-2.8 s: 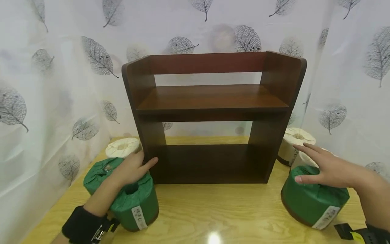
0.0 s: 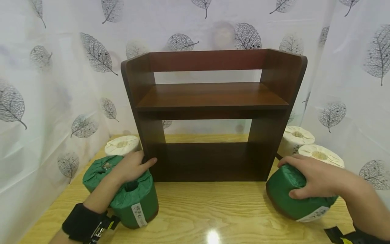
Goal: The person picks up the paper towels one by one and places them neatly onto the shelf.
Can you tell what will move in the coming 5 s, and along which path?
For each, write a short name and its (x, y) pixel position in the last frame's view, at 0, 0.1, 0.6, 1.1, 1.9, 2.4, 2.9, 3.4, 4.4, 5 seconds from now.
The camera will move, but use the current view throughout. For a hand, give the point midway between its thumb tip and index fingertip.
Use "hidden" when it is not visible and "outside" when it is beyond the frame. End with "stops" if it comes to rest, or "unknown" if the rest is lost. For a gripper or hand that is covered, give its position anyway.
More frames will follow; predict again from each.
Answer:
green wrapped paper roll: (300, 192) (297, 193) (280, 193) (258, 185) (245, 166) (243, 160) (241, 160) (242, 159) (236, 152) (236, 150)
right hand: (283, 181) (281, 182) (265, 183) (244, 175) (231, 154) (229, 144) (226, 142) (231, 148) (238, 144) (238, 133)

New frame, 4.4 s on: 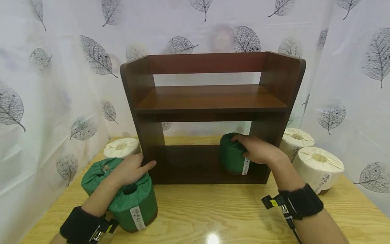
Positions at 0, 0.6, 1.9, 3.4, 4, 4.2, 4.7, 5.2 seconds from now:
right hand: (237, 146) (237, 135) (224, 152) (226, 150) (231, 151) (234, 150) (243, 146) (243, 146)

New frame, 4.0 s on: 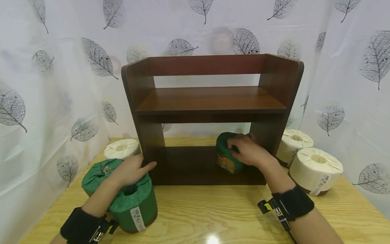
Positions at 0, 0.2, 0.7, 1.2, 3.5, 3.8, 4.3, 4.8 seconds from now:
right hand: (231, 152) (233, 151) (243, 147) (243, 147) (122, 195) (125, 202) (128, 208) (134, 208)

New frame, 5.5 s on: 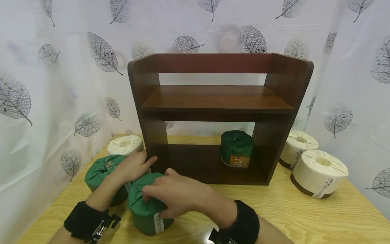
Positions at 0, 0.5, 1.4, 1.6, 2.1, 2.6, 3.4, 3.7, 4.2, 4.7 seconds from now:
green wrapped paper roll: (151, 204) (184, 196) (194, 163) (198, 160) (202, 157) (202, 157) (202, 156) (202, 156) (203, 152) (204, 152)
right hand: (154, 210) (183, 200) (196, 165) (198, 161) (201, 158) (193, 138) (192, 153) (195, 151) (204, 150) (198, 136)

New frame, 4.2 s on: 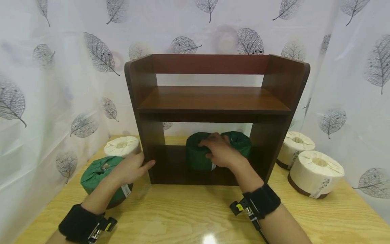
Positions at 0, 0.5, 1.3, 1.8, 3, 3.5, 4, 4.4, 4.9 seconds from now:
right hand: (202, 151) (196, 137) (192, 149) (194, 152) (194, 149) (198, 151) (203, 152) (207, 151) (208, 148)

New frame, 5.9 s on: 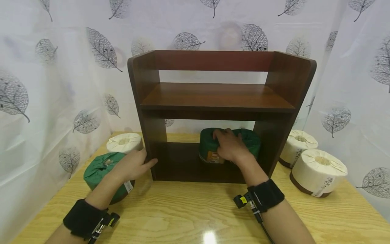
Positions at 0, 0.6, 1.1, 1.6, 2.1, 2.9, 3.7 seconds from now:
left hand: (152, 160) (137, 149) (125, 154) (126, 160) (127, 161) (127, 162) (128, 165)
right hand: (217, 142) (217, 142) (217, 142) (215, 141) (216, 134) (277, 102) (311, 86)

